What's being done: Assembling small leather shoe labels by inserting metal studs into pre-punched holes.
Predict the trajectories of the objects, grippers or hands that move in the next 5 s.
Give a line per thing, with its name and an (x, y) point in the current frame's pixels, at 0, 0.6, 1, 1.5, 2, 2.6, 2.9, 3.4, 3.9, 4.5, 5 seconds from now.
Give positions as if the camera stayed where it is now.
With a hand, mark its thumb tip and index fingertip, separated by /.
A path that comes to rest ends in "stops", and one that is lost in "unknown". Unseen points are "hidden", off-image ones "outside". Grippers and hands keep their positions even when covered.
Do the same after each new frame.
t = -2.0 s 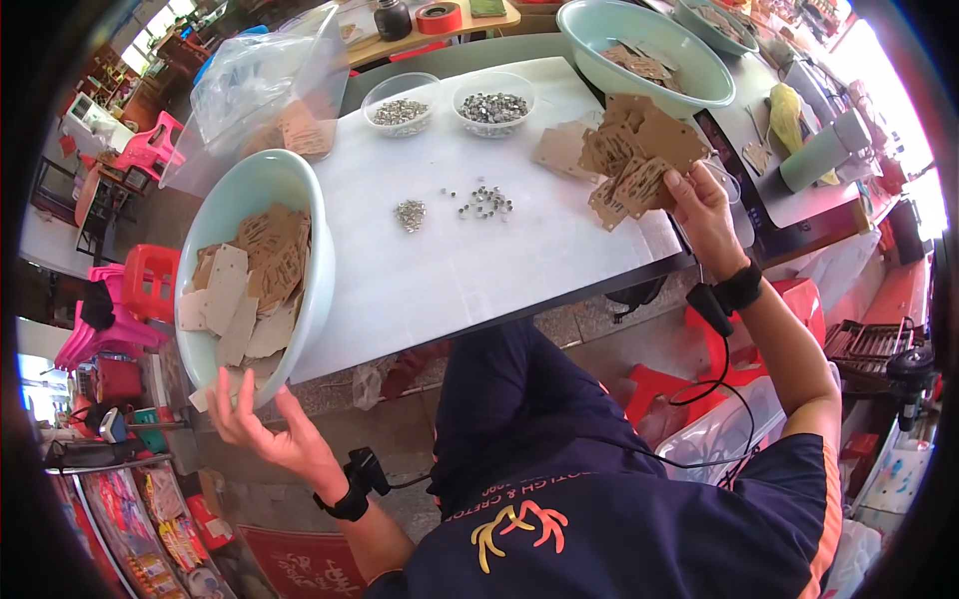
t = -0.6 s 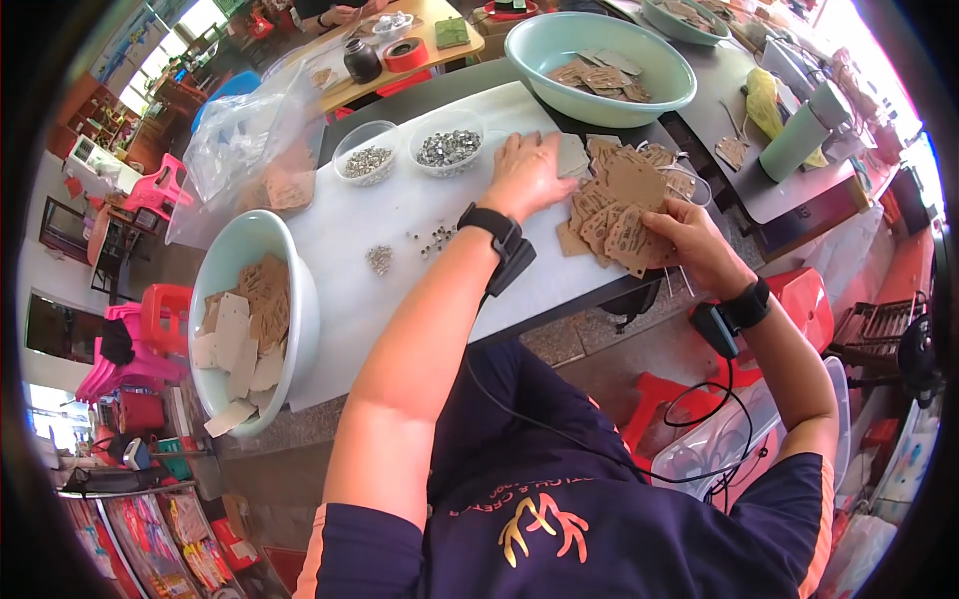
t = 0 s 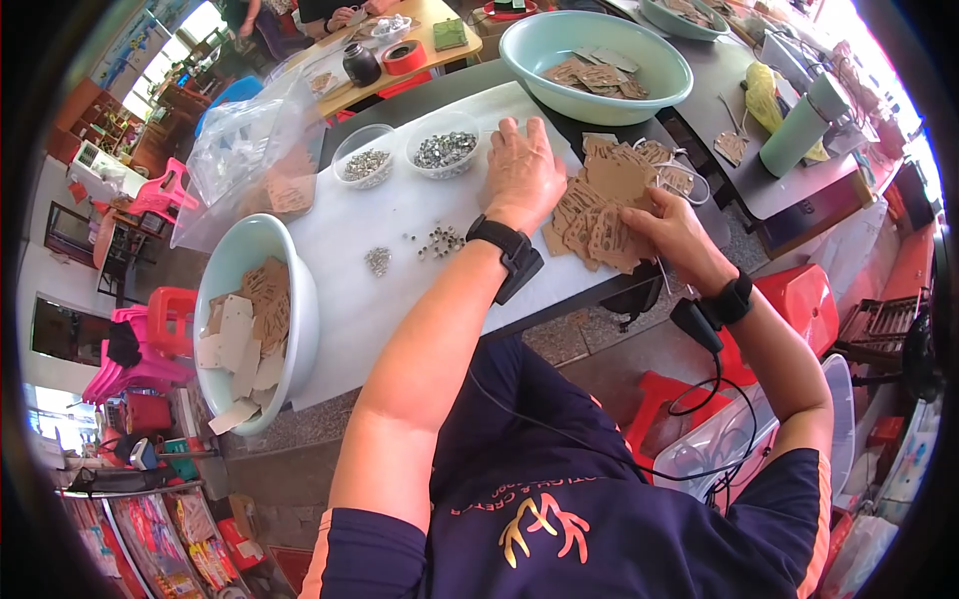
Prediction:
bunch of brown leather labels: (604, 207) (581, 214) (575, 227) (554, 218) stops
brown printed leather label: hidden hidden hidden (606, 202) (515, 317) (397, 346) stops
stack of grey backing pieces: (548, 153) (494, 196) stops
left hand: (554, 162)/(533, 123) (473, 228)/(452, 191) (441, 298)/(437, 280) (438, 305)/(439, 284) (477, 324)/(497, 302) (388, 347)/(397, 329) (391, 345)/(404, 330) stops
right hand: (625, 213)/(622, 200) (602, 213)/(615, 191) (596, 230)/(609, 191) (608, 196)/(621, 187) (505, 273)/(500, 273) (456, 236)/(463, 232) (414, 244)/(416, 235) (411, 267)/(395, 268) (404, 264)/(400, 259) (397, 267)/(398, 263) (430, 270)/(430, 265)

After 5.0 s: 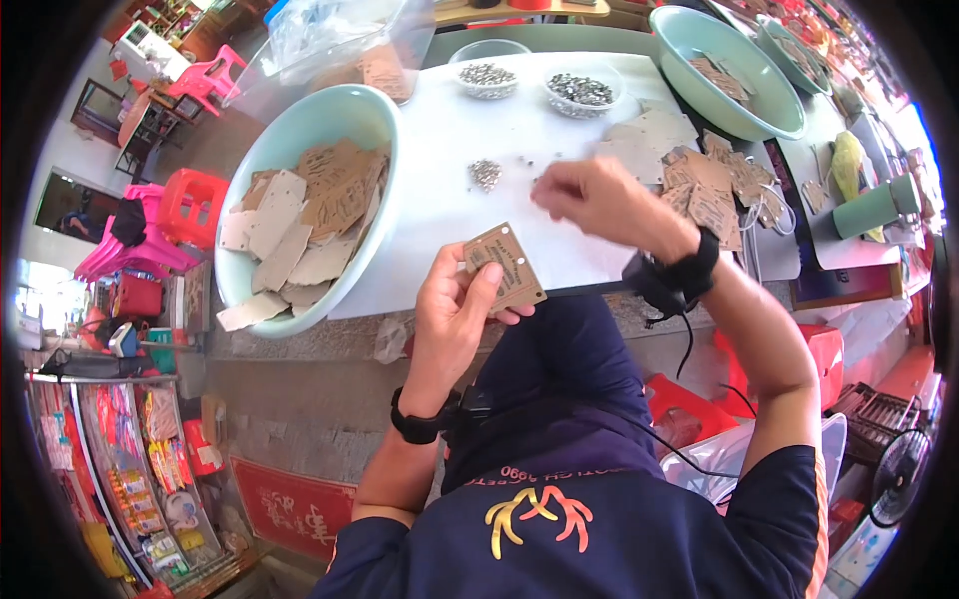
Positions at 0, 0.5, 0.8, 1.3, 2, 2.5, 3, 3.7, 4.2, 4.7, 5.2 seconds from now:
brown printed leather label: (502, 268) (547, 243) (539, 239) (543, 229) (566, 222) (566, 211) (623, 219) (575, 240) (569, 233) (555, 246) (555, 243)
grey punched backing piece: hidden (621, 156) (619, 155) (612, 173) (604, 177) (593, 178) (555, 228) (569, 217) (561, 202) (537, 208) (514, 222)
left hand: (496, 263)/(499, 251) (545, 236)/(542, 225) (535, 237)/(535, 221) (539, 233)/(537, 215) (536, 225)/(540, 205) (541, 217)/(541, 208) (535, 228)/(544, 210) (543, 230)/(546, 192) (546, 225)/(545, 184) (547, 231)/(551, 193) (549, 226)/(554, 195)
right hand: (545, 202)/(542, 197) (641, 167)/(649, 143) (643, 165)/(650, 145) (646, 183)/(637, 176) (628, 219)/(616, 216) (618, 223)/(611, 222) (661, 208)/(668, 212) (609, 217)/(615, 217) (612, 216)/(594, 211) (596, 242)/(584, 238) (584, 254)/(588, 231)

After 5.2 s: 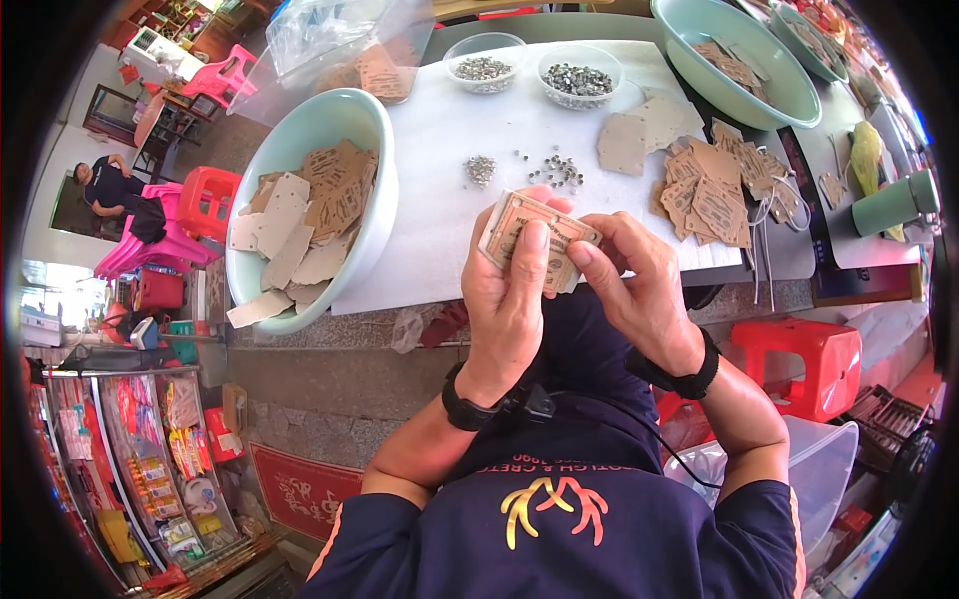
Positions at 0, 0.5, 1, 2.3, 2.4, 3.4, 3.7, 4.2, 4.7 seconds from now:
brown printed leather label: (541, 243) (540, 248) (564, 244) (585, 227) (583, 229) (594, 250) (595, 259) (618, 289) (590, 271)
grey punched backing piece: (501, 222) hidden hidden (552, 207) (550, 208) (574, 232) (573, 248) (582, 282) (560, 240)
left hand: (530, 226)/(539, 193) (534, 224)/(550, 194) (580, 257)/(566, 186) (551, 233)/(552, 217) (553, 234)/(552, 216) (559, 255)/(552, 244) (566, 268)/(556, 257) (556, 249)/(574, 251) (542, 243)/(554, 241)
right hand: (573, 253)/(580, 228) (602, 223)/(602, 228) (601, 230)/(594, 229) (614, 220)/(603, 233) (612, 220)/(604, 234) (627, 246)/(591, 238) (614, 272)/(601, 261) (645, 266)/(588, 255) (618, 271)/(588, 264)

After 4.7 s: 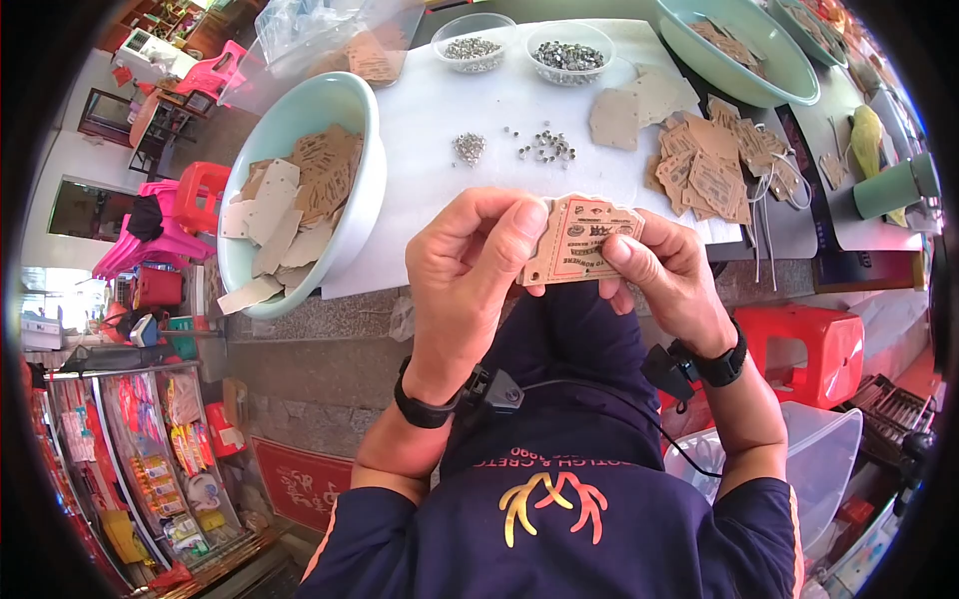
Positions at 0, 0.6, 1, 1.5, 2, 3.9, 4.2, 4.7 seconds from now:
brown printed leather label: (581, 241) (572, 238) (538, 237) (526, 210) (537, 213) (570, 208) (564, 207) (563, 210)
grey punched backing piece: (548, 210) (516, 216) (486, 213) (483, 198) hidden hidden hidden hidden
left hand: (528, 210)/(541, 209) (534, 227)/(521, 207) (496, 221)/(492, 206) (500, 204)/(497, 202) (513, 211)/(492, 209) (573, 216)/(559, 173) (570, 216)/(556, 176) (562, 212)/(549, 176)
right hand: (611, 241)/(580, 236) (590, 240)/(569, 244) (562, 230)/(535, 241) (555, 210)/(551, 214) (663, 178)/(667, 153) unknown

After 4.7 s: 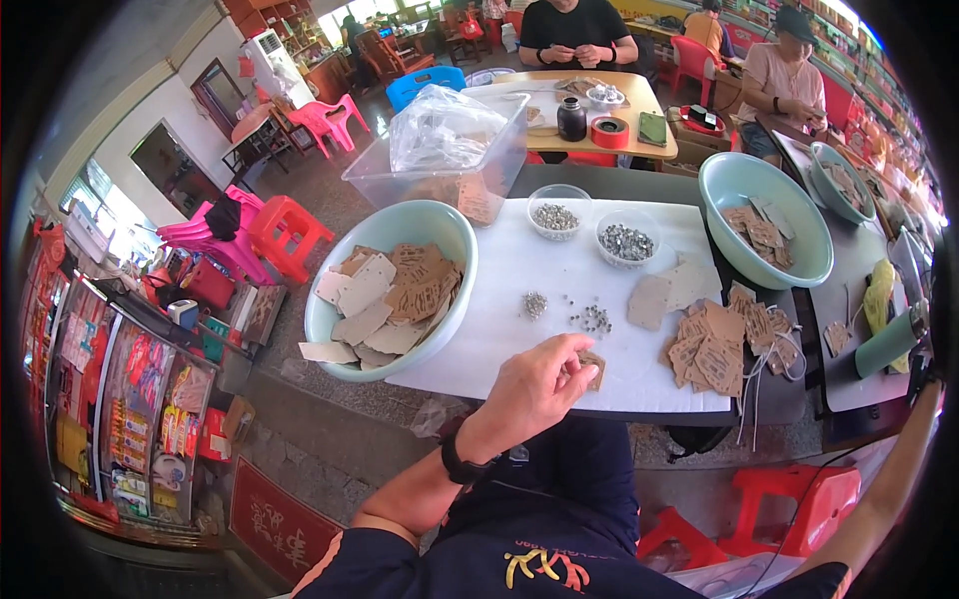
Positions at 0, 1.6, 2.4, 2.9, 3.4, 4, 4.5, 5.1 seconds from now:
pale blue mug: hidden hidden hidden (781, 92) (572, 275) (463, 102) (383, 102) (422, 249)
left hand: (591, 371)/(588, 343) (574, 366)/(570, 341) (575, 373)/(569, 350) (575, 375)/(571, 351) (546, 371)/(549, 346) (538, 358)/(539, 327) (541, 360)/(539, 332) (401, 294)/(420, 273)

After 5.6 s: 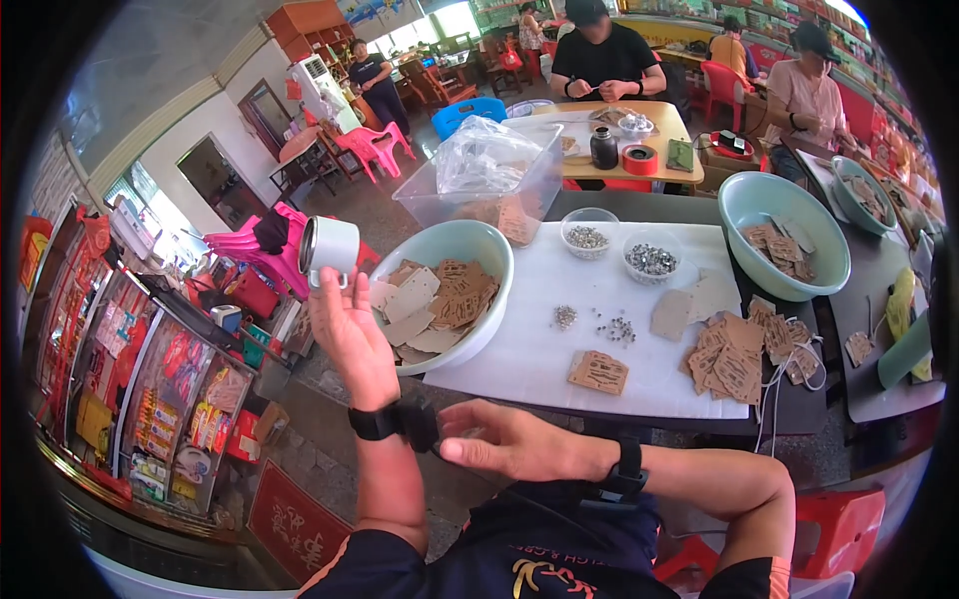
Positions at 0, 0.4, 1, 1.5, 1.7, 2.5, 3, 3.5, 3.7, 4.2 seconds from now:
pale blue mug: (330, 247) (310, 234) (325, 208) (331, 206) (332, 210) (318, 221) (318, 226) (345, 203) hidden hidden
left hand: (324, 275)/(332, 264) (288, 252)/(304, 249) (301, 207)/(311, 212) (316, 207)/(327, 208) (325, 208)/(328, 209) (329, 232)/(318, 229) (331, 229)/(319, 230) (342, 196)/(341, 197) (342, 173)/(354, 161) (568, 373)/(564, 355)
right hand: (450, 439)/(448, 421) (440, 469)/(433, 453) (453, 465)/(449, 440) (463, 436)/(457, 411) (470, 429)/(462, 405) (462, 433)/(453, 411) (464, 430)/(454, 408) (489, 410)/(481, 391) (511, 410)/(502, 395) (637, 366)/(639, 367)

